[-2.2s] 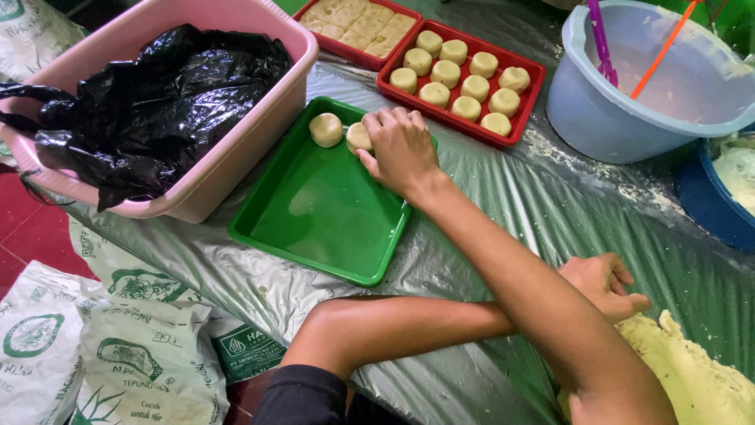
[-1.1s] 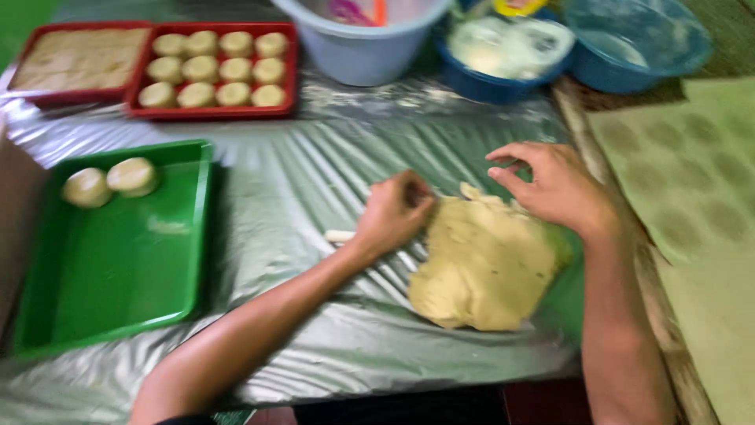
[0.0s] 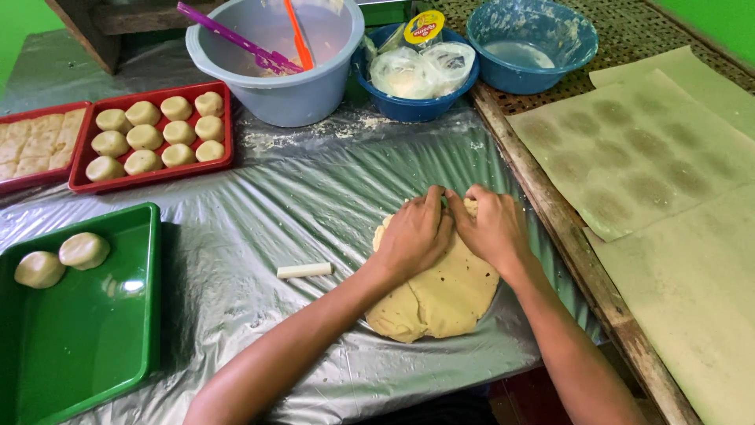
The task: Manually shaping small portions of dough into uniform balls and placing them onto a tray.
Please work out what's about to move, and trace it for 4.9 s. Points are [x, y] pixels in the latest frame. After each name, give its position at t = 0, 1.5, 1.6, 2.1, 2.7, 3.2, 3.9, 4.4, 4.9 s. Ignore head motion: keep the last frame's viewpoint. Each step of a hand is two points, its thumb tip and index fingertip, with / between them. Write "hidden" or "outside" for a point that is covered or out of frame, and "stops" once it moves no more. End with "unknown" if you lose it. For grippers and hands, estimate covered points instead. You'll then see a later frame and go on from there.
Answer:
small lump of dough: hidden [419, 192] [421, 195] [417, 206] [422, 214] [423, 220] [429, 220] [424, 219] [423, 214]
left hand: [445, 215]/[441, 204] [448, 181]/[446, 176] [449, 179]/[448, 182] [442, 187]/[428, 235] [422, 187]/[440, 215] [427, 197]/[444, 209] [435, 199]/[449, 211] [435, 196]/[455, 203] [439, 191]/[453, 192]
right hand: [448, 195]/[471, 216] [424, 209]/[418, 192] [428, 210]/[431, 176] [493, 169]/[471, 166] [450, 221]/[443, 204] [518, 264]/[485, 230] [517, 247]/[499, 226] [512, 202]/[512, 180] [438, 213]/[445, 200]

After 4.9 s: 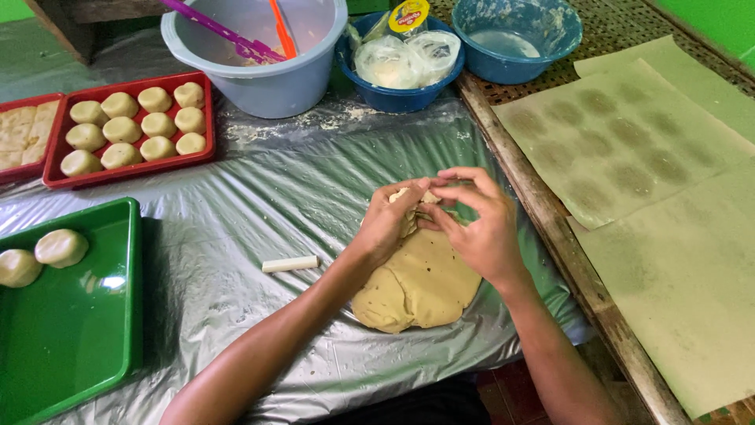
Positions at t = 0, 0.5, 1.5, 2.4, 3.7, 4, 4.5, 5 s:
small lump of dough: [409, 209] [402, 206] [390, 213] [391, 203] [393, 212] [390, 212] [382, 209] [389, 210]
left hand: [426, 186]/[440, 186] [424, 184]/[415, 226] [337, 157]/[412, 164] [357, 157]/[417, 176] [421, 206]/[415, 220] [387, 175]/[395, 192] [370, 166]/[387, 187] [380, 173]/[390, 196]
right hand: [424, 207]/[431, 195] [451, 199]/[451, 178] [370, 199]/[370, 187] [388, 189]/[368, 185] [430, 161]/[396, 161] [400, 184]/[393, 171] [386, 230]/[372, 193] [386, 214]/[377, 200]

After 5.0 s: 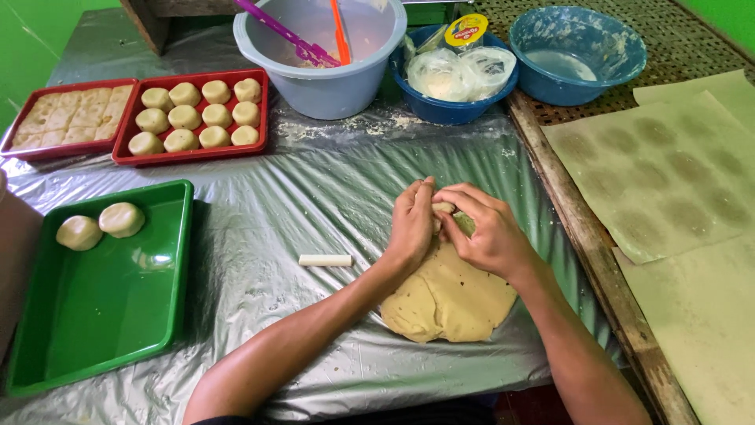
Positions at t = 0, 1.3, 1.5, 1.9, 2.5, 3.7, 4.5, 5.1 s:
small lump of dough: [440, 213] [446, 209] [444, 210] [431, 199] [422, 201] [426, 212] [438, 208] [440, 210]
left hand: [434, 176]/[441, 199] [437, 177]/[443, 186] [435, 178]/[444, 189] [442, 181]/[441, 186] [434, 186]/[437, 172] [445, 188]/[444, 225] [467, 191]/[458, 216] [465, 194]/[456, 220]
right hand: [438, 215]/[431, 201] [443, 203]/[437, 193] [446, 203]/[439, 194] [477, 197]/[465, 184] [458, 234]/[450, 230] [453, 240]/[455, 222] [475, 214]/[467, 200] [460, 213]/[459, 203]

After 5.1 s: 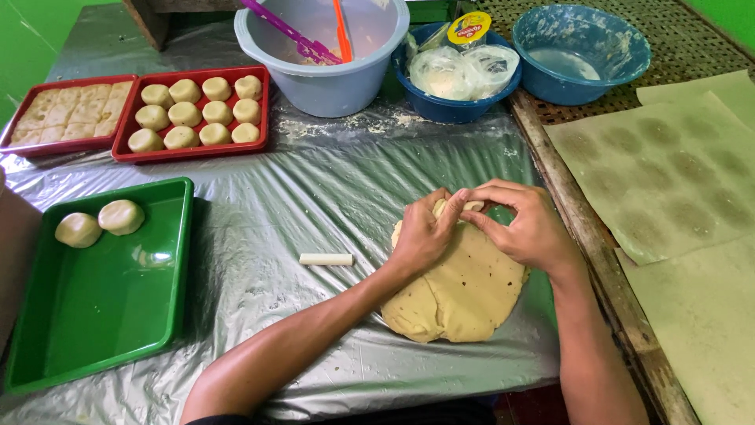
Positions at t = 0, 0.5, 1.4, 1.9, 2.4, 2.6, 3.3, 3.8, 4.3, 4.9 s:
small lump of dough: [442, 211] [436, 209] [428, 206] [444, 216] [446, 219] [445, 219] [430, 211] [428, 220] [457, 232] [500, 227]
left hand: [468, 195]/[458, 221] [457, 194]/[455, 219] [441, 204]/[446, 193] [471, 198]/[469, 225] [468, 208]/[462, 226] [464, 210]/[461, 226] [449, 194]/[456, 193] [437, 189]/[435, 230] [420, 175]/[475, 182] [444, 194]/[464, 183]
right hand: [463, 214]/[462, 204] [487, 202]/[479, 193] [467, 226]/[470, 208] [475, 212]/[474, 198] [476, 217]/[469, 203] [472, 221]/[469, 207] [466, 240]/[465, 233] [471, 206]/[470, 194] [449, 222]/[439, 214] [536, 175]/[498, 222]

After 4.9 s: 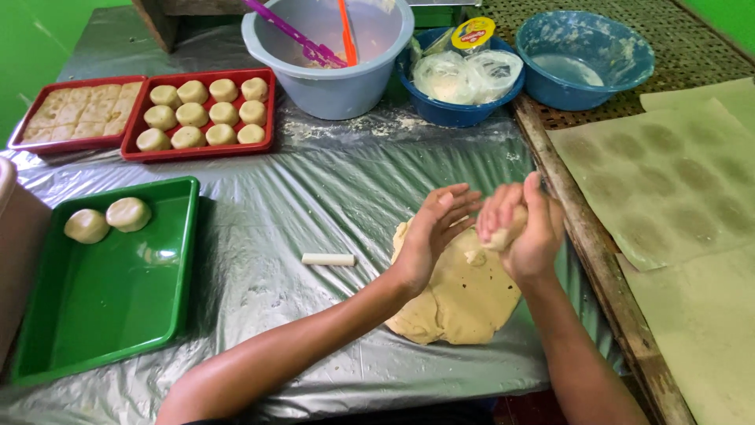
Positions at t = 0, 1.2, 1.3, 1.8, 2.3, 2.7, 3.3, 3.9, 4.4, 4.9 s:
small lump of dough: [503, 229] [426, 232] [425, 230] [426, 227] [463, 234] [479, 236] [419, 218] [428, 231] [424, 230] [430, 234]
left hand: [446, 195]/[467, 184] [458, 232]/[444, 250] [457, 227]/[445, 248] [405, 194]/[440, 190] [402, 190]/[445, 186] [414, 196]/[453, 189] [445, 216]/[452, 203] [461, 231]/[455, 236] [454, 222]/[442, 248] [446, 220]/[449, 242]
right hand: [539, 177]/[500, 224] [448, 210]/[428, 198] [443, 214]/[426, 202] [406, 249]/[405, 202] [444, 233]/[427, 234] [452, 209]/[461, 253] [421, 243]/[416, 195] [442, 248]/[428, 190] [454, 225]/[441, 201] [459, 214]/[446, 199]

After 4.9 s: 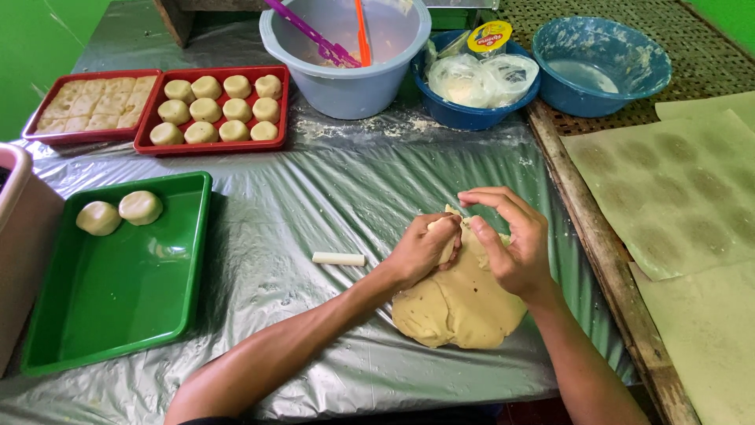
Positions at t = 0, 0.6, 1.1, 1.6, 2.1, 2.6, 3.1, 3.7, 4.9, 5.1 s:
small lump of dough: [441, 236] [441, 226] [474, 236] [499, 241] [433, 225] [443, 239] [439, 248] [332, 332] [335, 339] [345, 295]
left hand: [458, 222]/[460, 245] [428, 194]/[460, 199] [409, 190]/[462, 194] [432, 202]/[468, 198] [460, 220]/[464, 218] [477, 249]/[474, 243] [467, 240]/[456, 252] [353, 317]/[348, 327] [346, 327]/[348, 336] [324, 268]/[360, 281]
right hand: [473, 217]/[460, 201] [442, 243]/[434, 211] [459, 216]/[443, 223] [484, 206]/[477, 256] [437, 248]/[439, 185] [462, 218]/[452, 185] [498, 119]/[502, 113] [431, 62]/[451, 93] [436, 77]/[435, 72] [438, 139]/[426, 132]

